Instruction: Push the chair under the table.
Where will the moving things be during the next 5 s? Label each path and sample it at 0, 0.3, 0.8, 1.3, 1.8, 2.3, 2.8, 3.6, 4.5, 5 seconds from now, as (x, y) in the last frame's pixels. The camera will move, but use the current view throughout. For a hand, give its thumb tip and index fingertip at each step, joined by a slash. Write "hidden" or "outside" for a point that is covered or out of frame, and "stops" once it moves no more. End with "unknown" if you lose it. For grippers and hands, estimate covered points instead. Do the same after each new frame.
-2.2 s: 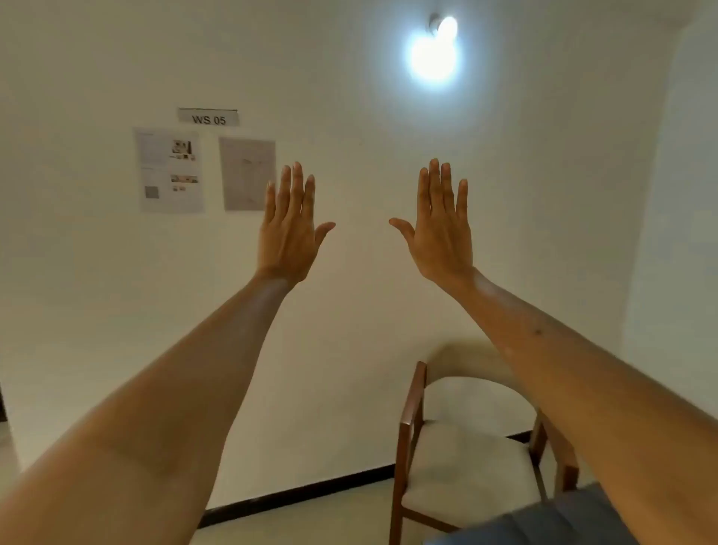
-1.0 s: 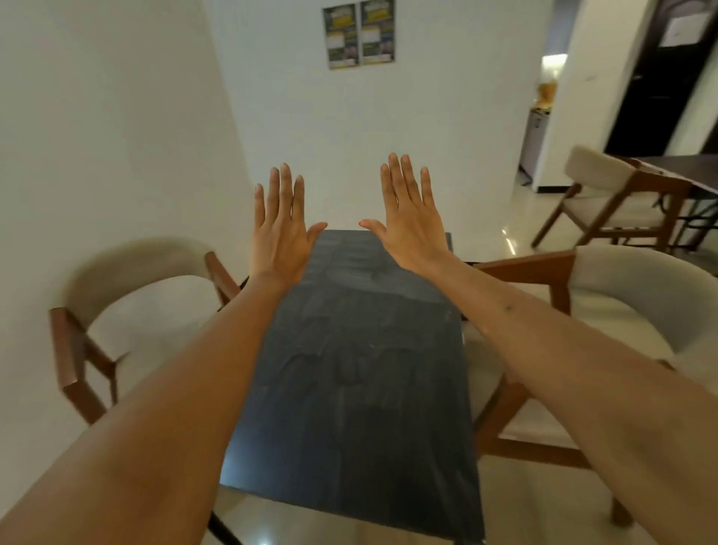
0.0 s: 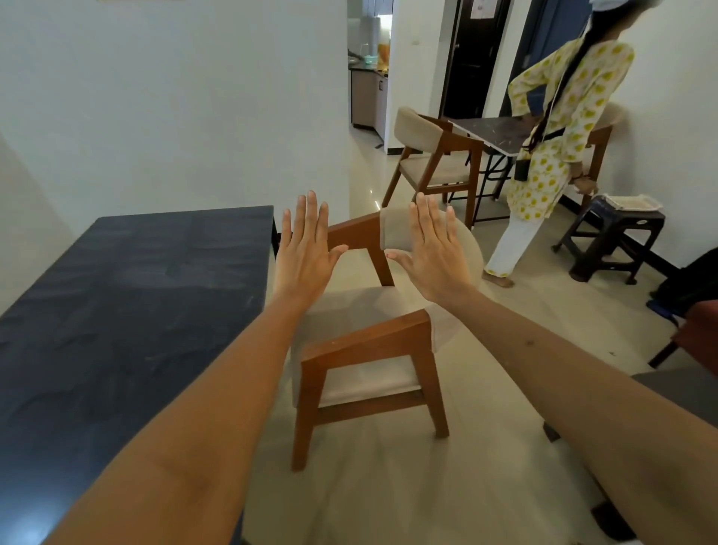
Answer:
wooden armchair with beige upholstery: (365, 324) (365, 324) (368, 307) (371, 311) (378, 323) (370, 340) (372, 329) (377, 319) (359, 317) (354, 318)
left hand: (346, 242)/(319, 201) (382, 292)/(358, 264) (394, 342)/(376, 321) (384, 347)/(374, 333) (378, 376)/(373, 362) (346, 365)/(343, 368) (342, 364)/(316, 363) (379, 354)/(379, 367) (352, 350)/(348, 369) (345, 354)/(342, 370)
right hand: (391, 250)/(416, 203) (425, 270)/(444, 232) (430, 281)/(438, 268) (449, 323)/(440, 308) (461, 348)/(449, 335) (394, 287)/(386, 280) (368, 252)/(354, 233) (361, 249)/(364, 239) (338, 244)/(340, 236) (337, 246)/(338, 238)

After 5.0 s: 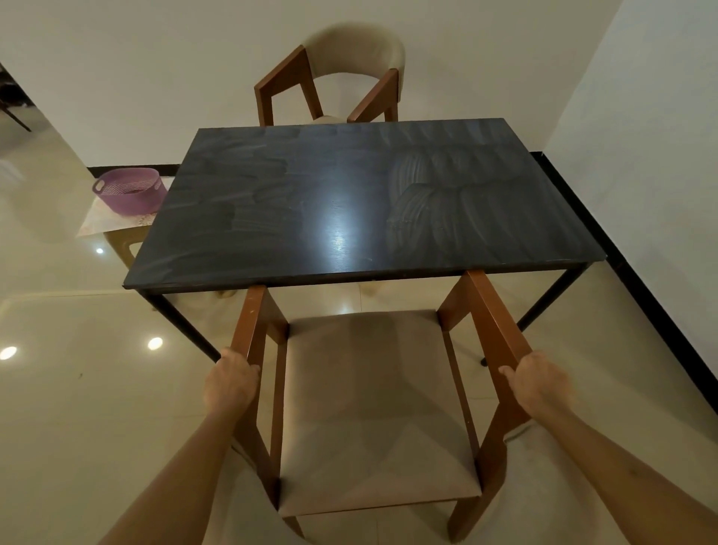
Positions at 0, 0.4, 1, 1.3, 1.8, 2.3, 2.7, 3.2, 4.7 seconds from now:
wooden armchair with beige upholstery: (376, 407) (376, 409) (391, 383) stops
left hand: (256, 365)/(233, 360) (258, 360)/(237, 354) (466, 301)/(439, 268) (590, 268)/(555, 233) (604, 200)/(576, 173) (577, 131)/(552, 113) (556, 95)/(532, 83) (514, 58)/(493, 50) (405, 51)/(387, 50)
right hand: (503, 366)/(531, 369) (503, 359)/(527, 357) (555, 306)/(580, 273) (635, 274)/(655, 237) (636, 196)/(651, 160) (599, 128)/(605, 98) (571, 91)/(571, 64) (523, 58)/(517, 36) (409, 30)/(390, 22)

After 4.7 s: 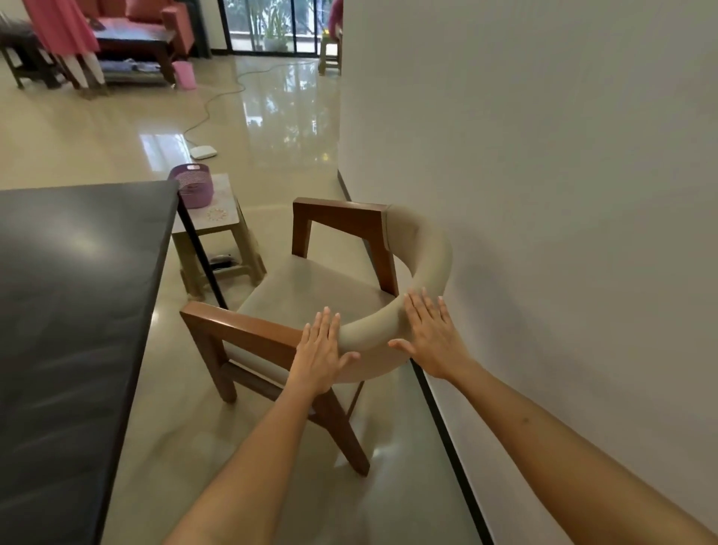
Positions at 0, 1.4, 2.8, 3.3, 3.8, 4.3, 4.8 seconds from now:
wooden armchair with beige upholstery: (314, 309) (316, 338) (290, 364) (296, 364) (292, 357) (283, 348) (274, 337)
left hand: (358, 350)/(336, 311) (406, 388)/(366, 378) (286, 407)/(292, 408) (254, 428)/(220, 450) (254, 419)/(243, 455) (251, 401)/(255, 426) (243, 390)/(248, 413)
right hand: (389, 336)/(407, 290) (433, 357)/(409, 334) (337, 301)/(328, 290) (284, 268)/(273, 261) (269, 246)/(249, 245) (256, 246)/(251, 232) (236, 240)/(234, 228)

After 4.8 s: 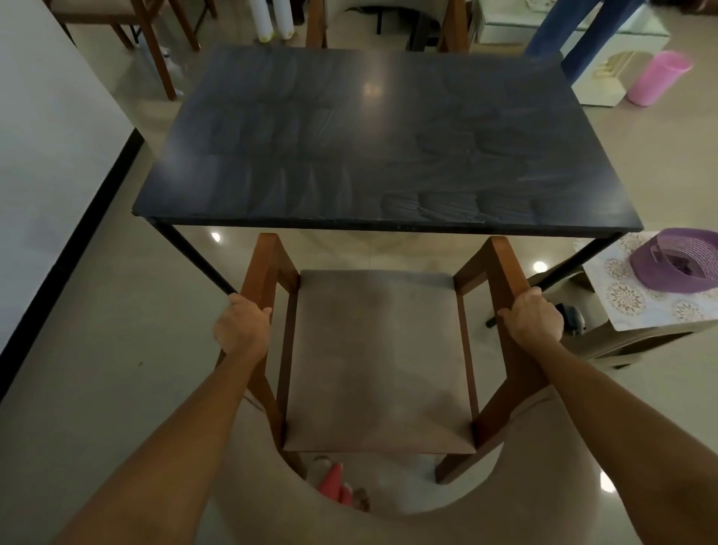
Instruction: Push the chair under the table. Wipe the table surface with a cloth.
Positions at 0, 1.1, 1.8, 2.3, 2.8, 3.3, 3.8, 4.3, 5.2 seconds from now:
wooden armchair with beige upholstery: (378, 360) (380, 348) (376, 324) stops
left hand: (267, 308)/(239, 312) (271, 290)/(245, 293) (280, 283)/(255, 252) (402, 203)/(362, 161) (594, 152)/(566, 93) (677, 104)/(659, 39) (668, 141)/(658, 96) outside/(715, 161) (695, 266)/(678, 264)
right hand: (506, 309)/(529, 306) (507, 298)/(527, 294) (487, 292)/(510, 265) (515, 206)/(546, 170) (651, 143)/(717, 89) (697, 110)/outside (683, 147)/outside outside (695, 258)/(683, 254)

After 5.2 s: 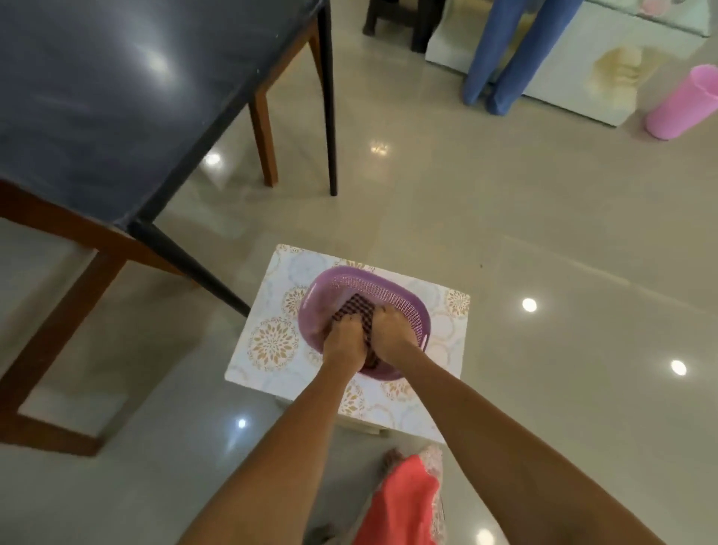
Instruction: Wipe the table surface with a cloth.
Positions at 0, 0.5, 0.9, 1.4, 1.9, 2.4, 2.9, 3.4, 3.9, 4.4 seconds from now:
brown checkered cloth: (360, 320) (365, 327) (371, 317) (403, 268) (344, 199) (237, 93) (92, 60) outside outside outside
left hand: (361, 335)/(357, 324) (357, 316)/(361, 320) (359, 318)/(336, 283) (415, 259)/(389, 249) (332, 174)/(323, 179) (184, 44)/(189, 69) (52, 46)/(22, 43) outside outside outside
right hand: (372, 323)/(376, 313) (367, 312)/(370, 317) (386, 292)/(371, 300) (420, 245)/(407, 248) (354, 172)/(343, 181) (232, 25)/(232, 57) outside/(70, 4) outside outside outside

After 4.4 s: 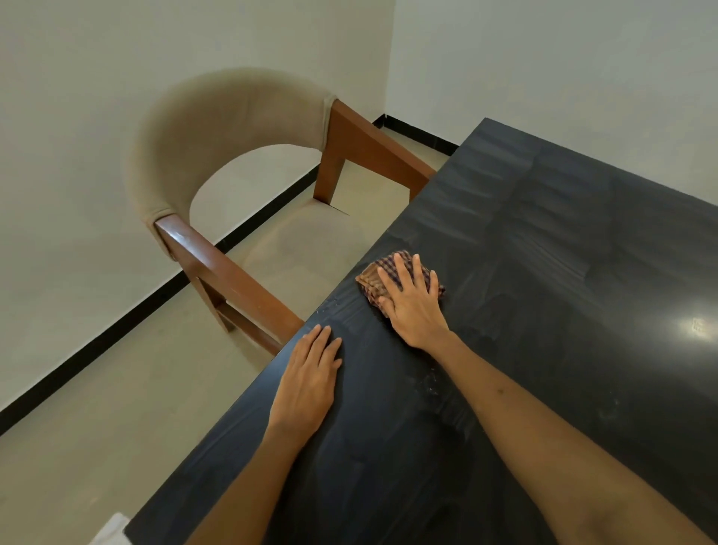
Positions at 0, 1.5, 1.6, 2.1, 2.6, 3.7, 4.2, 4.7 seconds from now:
brown checkered cloth: (395, 281) (367, 301) (392, 281) (362, 319) (330, 328) (317, 356) (217, 464) (165, 515)
left hand: (337, 358)/(331, 348) (326, 356)/(325, 352) (327, 355)/(326, 353) (282, 406)/(283, 403) (275, 505)/(261, 476) (277, 503)/(282, 523) outside outside
right hand: (384, 296)/(383, 265) (357, 324)/(349, 298) (377, 297)/(373, 273) (353, 346)/(343, 319) (309, 348)/(305, 317) (295, 380)/(294, 346) (213, 497)/(195, 459) outside/(137, 524)

